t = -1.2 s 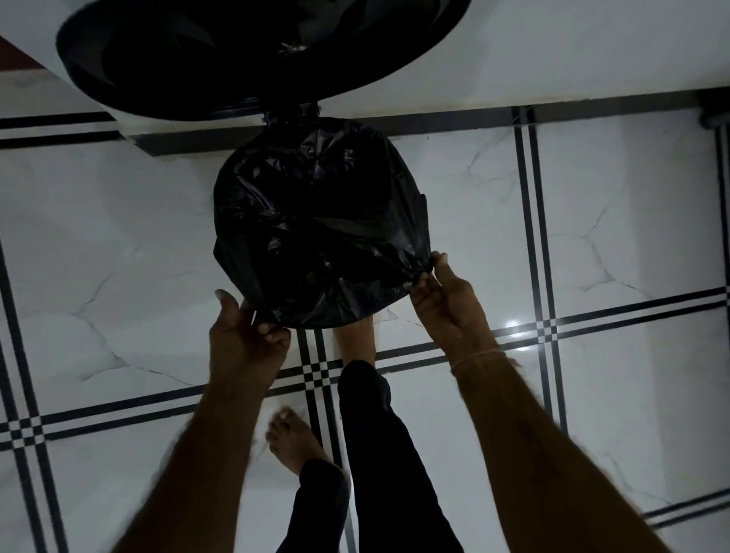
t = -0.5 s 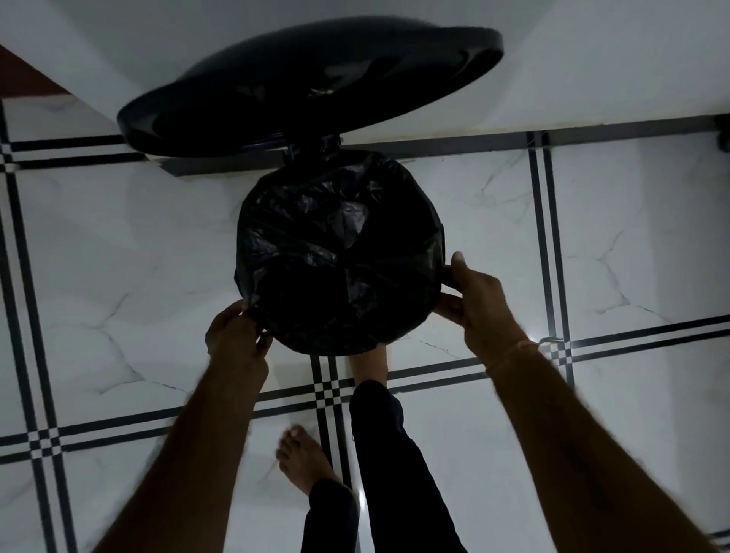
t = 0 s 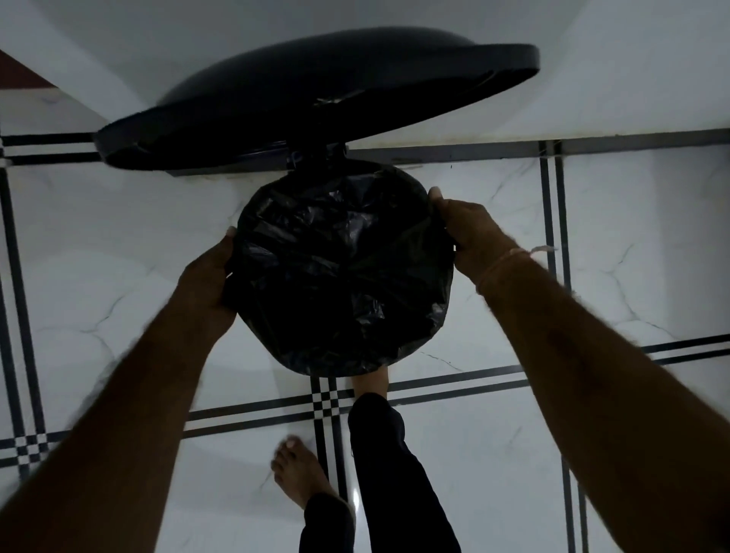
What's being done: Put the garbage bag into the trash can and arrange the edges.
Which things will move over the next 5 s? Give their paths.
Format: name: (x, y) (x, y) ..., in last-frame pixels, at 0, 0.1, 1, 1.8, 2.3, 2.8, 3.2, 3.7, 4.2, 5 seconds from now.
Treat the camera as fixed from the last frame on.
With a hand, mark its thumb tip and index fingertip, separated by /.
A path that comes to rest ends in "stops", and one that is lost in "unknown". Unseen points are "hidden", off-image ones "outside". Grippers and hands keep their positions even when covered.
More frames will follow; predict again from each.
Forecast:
left hand: (236, 228)/(253, 231) (245, 244)/(258, 240) (226, 265)/(262, 269) unknown
right hand: (429, 187)/(418, 210) (424, 192)/(417, 217) (328, 253)/(332, 236) unknown

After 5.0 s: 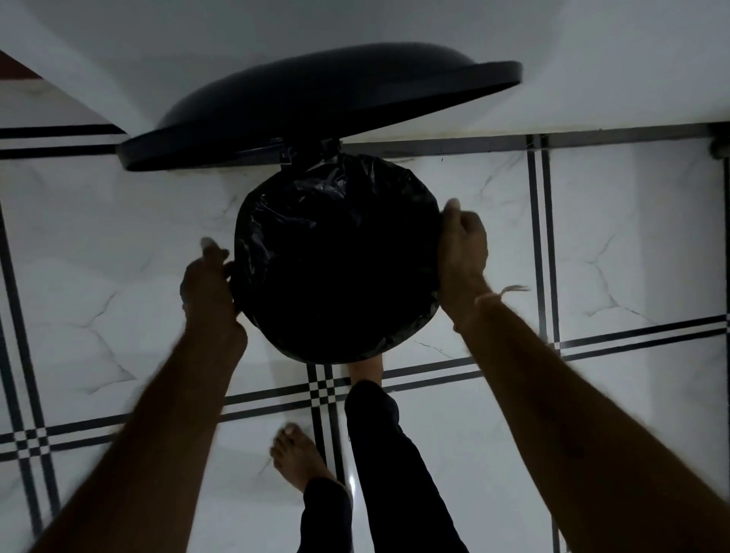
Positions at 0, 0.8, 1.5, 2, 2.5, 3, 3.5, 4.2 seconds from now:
left hand: (210, 239)/(237, 244) (275, 183)/(282, 192) (269, 342)/(267, 334) (232, 234)/(260, 236) (238, 232)/(263, 245) (227, 232)/(252, 236) (248, 288)/(265, 286) (286, 344)/(306, 335)
right hand: (453, 201)/(433, 228) (367, 151)/(364, 171) (355, 212)/(352, 216) (287, 276)/(302, 285) (324, 231)/(327, 220) (253, 272)/(254, 265) (452, 252)/(441, 263) (439, 302)/(406, 302)

